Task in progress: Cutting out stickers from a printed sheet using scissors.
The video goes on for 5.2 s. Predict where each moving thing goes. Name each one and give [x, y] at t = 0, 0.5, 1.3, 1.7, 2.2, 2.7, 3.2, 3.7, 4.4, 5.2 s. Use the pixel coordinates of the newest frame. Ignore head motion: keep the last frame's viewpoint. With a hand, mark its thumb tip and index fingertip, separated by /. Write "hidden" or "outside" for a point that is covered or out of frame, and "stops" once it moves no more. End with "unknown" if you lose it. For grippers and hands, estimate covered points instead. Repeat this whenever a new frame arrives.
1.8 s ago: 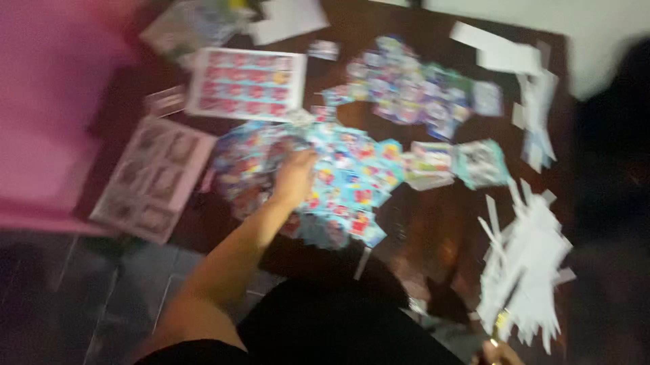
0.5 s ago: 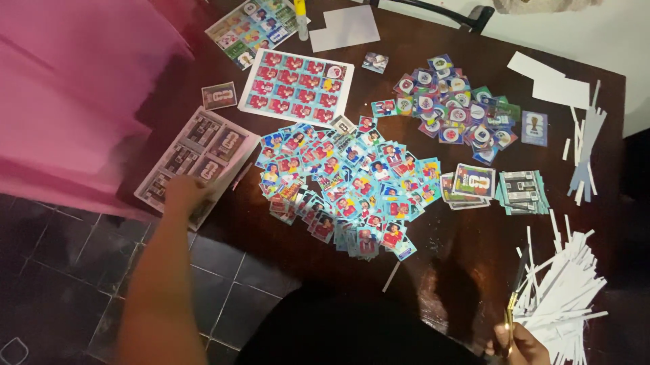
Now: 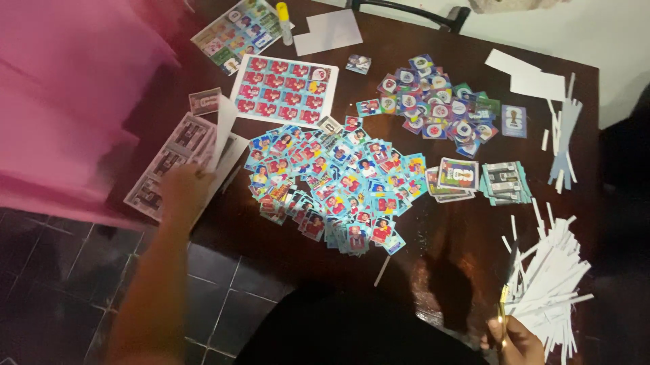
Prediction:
gold-handled scissors: [505, 294] [502, 308] outside outside outside outside [492, 317] [508, 323] [519, 328] [515, 328]
printed sheet of sticker packet designs: [208, 147] [486, 206] [614, 310] outside outside [634, 217] outside outside outside outside
left hand: [215, 177]/[203, 174] [410, 246]/[412, 241] [473, 240]/[477, 235] [468, 246]/[479, 233] [464, 232]/[474, 209] [440, 190]/[448, 166] [513, 206]/[533, 180] [531, 220]/[556, 191] [537, 247]/[561, 220] [535, 249]/[559, 222]
right hand: [492, 322]/[487, 330] [477, 323]/[478, 317] [613, 321]/[622, 300] outside outside outside [476, 363]/outside outside/[487, 360] outside outside

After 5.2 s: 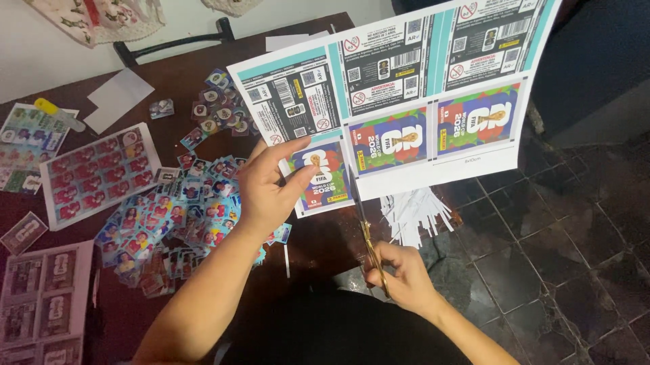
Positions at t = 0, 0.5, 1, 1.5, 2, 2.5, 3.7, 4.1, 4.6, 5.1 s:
printed sheet of sticker packet designs: [391, 106] [386, 105] [391, 119] [394, 133] [390, 137] [383, 141] [390, 171] [395, 181] [373, 182] [373, 184]
left hand: [315, 170]/[308, 141] [311, 169]/[301, 143] [313, 186]/[302, 160] [314, 193]/[307, 168] [281, 176]/[265, 141] [298, 157]/[344, 127] [310, 184]/[361, 156] [322, 198]/[371, 176] [320, 205]/[367, 177] [323, 212]/[374, 182]
right hand: [366, 277]/[374, 273] [362, 270]/[372, 272] [365, 282]/[371, 269] [355, 273]/[361, 261] [356, 267]/[371, 261] [359, 277]/[380, 267] [364, 291]/[387, 276] [363, 290]/[381, 274] [360, 288]/[386, 269] [355, 275]/[374, 272]

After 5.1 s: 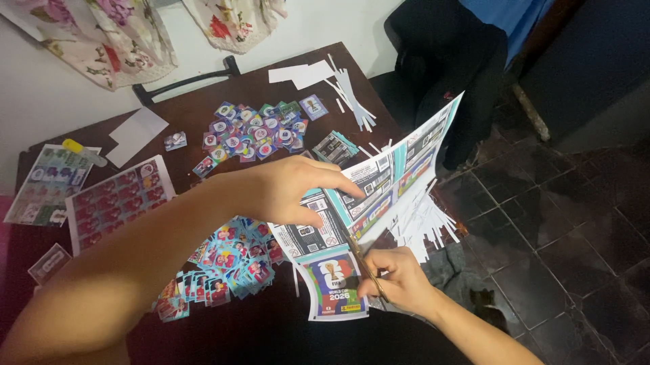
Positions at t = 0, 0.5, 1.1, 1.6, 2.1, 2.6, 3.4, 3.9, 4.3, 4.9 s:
gold-handled scissors: [356, 251] [352, 241] [359, 243] [351, 244] [352, 191] [370, 192] [366, 238] stops
printed sheet of sticker packet designs: [361, 198] [366, 174] [310, 123] [258, 142] [261, 160] [295, 201] [259, 160] stops
cut-out packet piece with one front and one back: hidden hidden [303, 228] [320, 245] [322, 257] stops
left hand: [316, 227]/[362, 196] [314, 224]/[366, 178] [291, 203]/[304, 141] [245, 163]/[244, 154] [232, 223]/[232, 209] [263, 231]/[261, 207] [240, 211]/[227, 187] stops
right hand: [356, 289]/[375, 285] [350, 286]/[368, 281] [341, 271]/[355, 268] [349, 269]/[360, 269] [337, 217]/[333, 219] [349, 221]/[359, 216] [372, 280]/[374, 273] [368, 282]/[372, 274] [370, 283]/[375, 277] [368, 280]/[380, 282]

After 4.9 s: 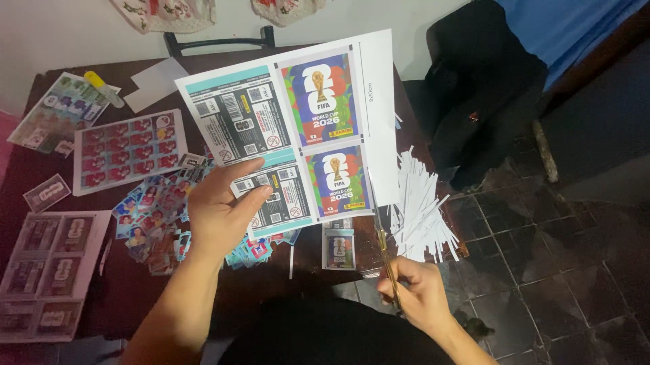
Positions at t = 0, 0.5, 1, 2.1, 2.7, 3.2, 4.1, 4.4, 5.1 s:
gold-handled scissors: [383, 243] [391, 250] [396, 253] [401, 257] [415, 250] [415, 252] [423, 232] [414, 228] [388, 264]
printed sheet of sticker packet designs: [295, 140] [311, 154] [323, 171] [341, 176] [362, 206] [365, 205] [379, 214] [377, 211] [361, 139]
white paper margin offcut: hidden hidden hidden hidden [444, 197] [444, 197] [438, 209] [426, 207] hidden
left hand: [267, 191]/[257, 162] [281, 200]/[274, 172] [288, 205]/[284, 178] [303, 211]/[300, 184] [317, 230]/[323, 204] [322, 228]/[328, 202] [350, 228]/[358, 209] [354, 224]/[359, 207] [339, 169]/[340, 145]
right hand: [377, 282]/[387, 287] [397, 288]/[391, 289] [400, 288]/[390, 285] [389, 284]/[396, 290] [406, 278]/[392, 269] [401, 274]/[396, 274] [412, 248]/[405, 257] [404, 239]/[400, 245] [384, 291]/[389, 302]

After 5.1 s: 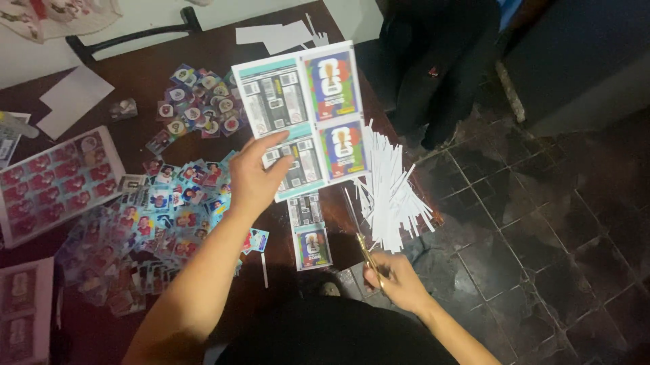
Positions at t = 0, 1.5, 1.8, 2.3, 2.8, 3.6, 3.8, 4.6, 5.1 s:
gold-handled scissors: [363, 243] [360, 240] [361, 238] [358, 232] [355, 232] [352, 236] [353, 236] [344, 239] [342, 236]
printed sheet of sticker packet designs: [305, 122] [329, 129] [331, 129] [325, 125] [315, 124] [321, 157] [320, 155] [305, 172] [314, 199]
left hand: [289, 159]/[283, 132] [306, 173]/[301, 144] [306, 173]/[301, 144] [303, 172]/[298, 142] [297, 173]/[292, 143] [301, 203]/[297, 172] [302, 204]/[297, 173] [273, 182]/[267, 153] [281, 205]/[278, 174]
right hand: [363, 271]/[370, 280] [362, 271]/[361, 271] [362, 271]/[361, 270] [355, 266]/[363, 274] [352, 270]/[363, 274] [350, 269]/[354, 268] [346, 266]/[356, 268] [342, 279]/[351, 270] [340, 268]/[345, 262]

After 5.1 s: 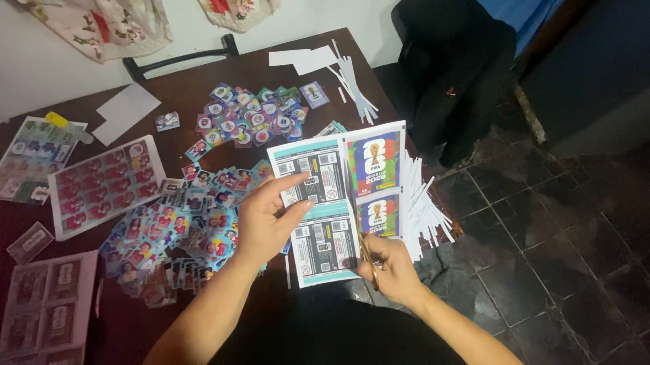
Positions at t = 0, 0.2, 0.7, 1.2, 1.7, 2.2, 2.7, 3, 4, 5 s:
gold-handled scissors: [362, 239] [362, 239] [363, 244] [362, 239] [347, 232] [339, 233] [358, 235] [376, 236] [383, 241] [388, 245]
printed sheet of sticker packet designs: [338, 201] [336, 200] [330, 201] [321, 226] [318, 230] [314, 228] [289, 148] [319, 130] [327, 131] [344, 159]
cut strip with two colorful packet fronts: hidden hidden hidden hidden [360, 204] [345, 217] [343, 230] stops
left hand: [309, 205]/[307, 177] [309, 205]/[308, 177] [311, 205]/[309, 177] [311, 218]/[312, 188] [313, 225]/[313, 200] [308, 243]/[306, 224] [288, 179]/[280, 152] [316, 167]/[308, 134] [325, 172]/[317, 139] [334, 192]/[331, 158]
right hand: [360, 268]/[364, 266] [356, 267]/[364, 266] [354, 266]/[363, 267] [355, 264]/[360, 268] [345, 249]/[344, 260] [334, 241]/[335, 252] [359, 264]/[362, 269] [376, 267]/[378, 269] [382, 277]/[389, 280] [394, 273]/[384, 275]

